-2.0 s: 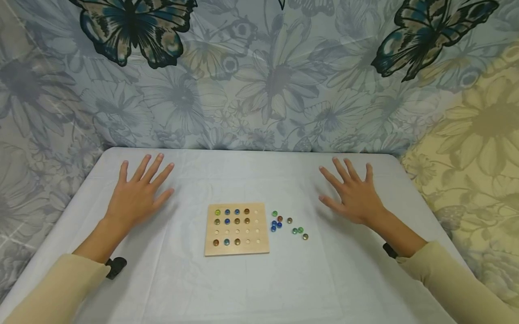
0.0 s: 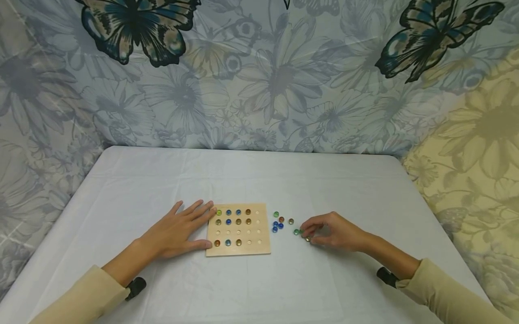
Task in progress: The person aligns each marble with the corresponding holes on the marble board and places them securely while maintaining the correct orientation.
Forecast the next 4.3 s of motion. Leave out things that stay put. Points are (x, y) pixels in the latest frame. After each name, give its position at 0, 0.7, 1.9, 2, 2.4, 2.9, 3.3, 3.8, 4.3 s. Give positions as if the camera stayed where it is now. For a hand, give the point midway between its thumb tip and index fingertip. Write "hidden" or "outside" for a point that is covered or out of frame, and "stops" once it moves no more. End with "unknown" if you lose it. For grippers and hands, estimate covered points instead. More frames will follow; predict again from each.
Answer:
amber glass marble: (307, 238) (307, 238) (276, 232) (272, 231) (264, 233) (259, 239) stops
right hand: (312, 239) (311, 240) (281, 232) (278, 232) (269, 234) (263, 239) (262, 242) (278, 228) (299, 219)

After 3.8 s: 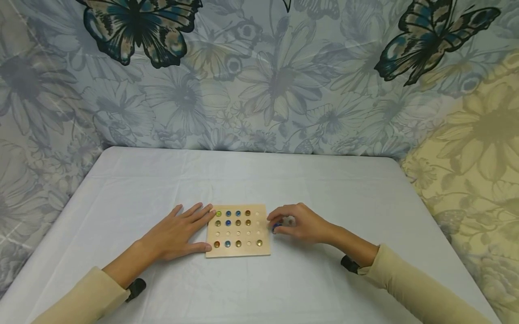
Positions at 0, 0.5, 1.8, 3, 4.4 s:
green glass marble: hidden (301, 231) (300, 229) (268, 227) (250, 242)
right hand: (278, 229) (299, 220) (303, 228) (273, 227) (255, 237)

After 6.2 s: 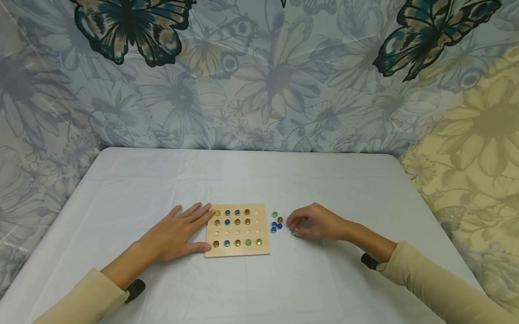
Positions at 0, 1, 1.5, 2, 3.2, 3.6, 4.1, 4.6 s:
green glass marble: (294, 232) (267, 229) (259, 232) stops
smoky amber glass marble: hidden hidden hidden hidden (289, 222) (288, 220) (276, 214) (260, 219)
right hand: (298, 232) (272, 230) (263, 231) (264, 225) (293, 222) (292, 220) (280, 216) (265, 221)

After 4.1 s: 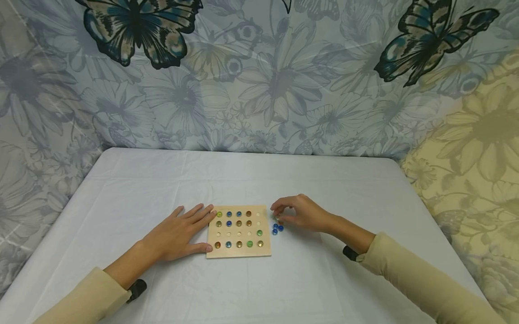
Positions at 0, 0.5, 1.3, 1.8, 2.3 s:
smoky amber glass marble: (277, 216) (262, 221) stops
right hand: (281, 217) (267, 222) (262, 221) (282, 219) (288, 221)

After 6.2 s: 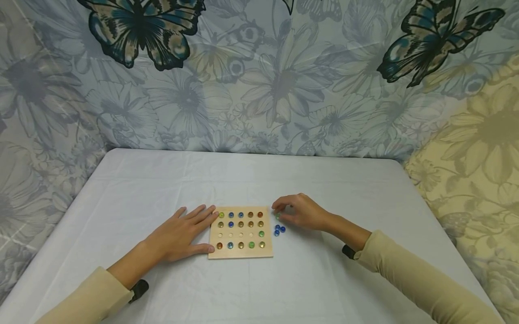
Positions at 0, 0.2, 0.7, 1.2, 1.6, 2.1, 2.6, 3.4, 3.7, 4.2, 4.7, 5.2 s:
green glass marble: (277, 215) (275, 215) (265, 221) (256, 228) (252, 233) stops
blue glass marble: (282, 229) (282, 229) hidden hidden hidden hidden hidden (282, 228) (282, 228) (282, 225) (277, 221) (264, 223)
right hand: (282, 215) (280, 216) (270, 221) (259, 229) (256, 233) (255, 234) (266, 223) (286, 227) (287, 228) (286, 224) (281, 221) (267, 223)

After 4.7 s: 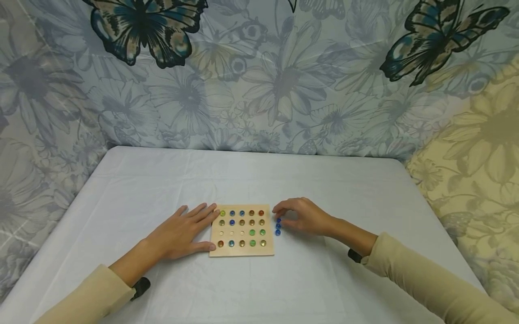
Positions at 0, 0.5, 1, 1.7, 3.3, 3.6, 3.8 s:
blue glass marble: (278, 220) (265, 222) (252, 227) (242, 233) stops
right hand: (283, 220) (269, 222) (256, 226) (245, 233) (282, 226) stops

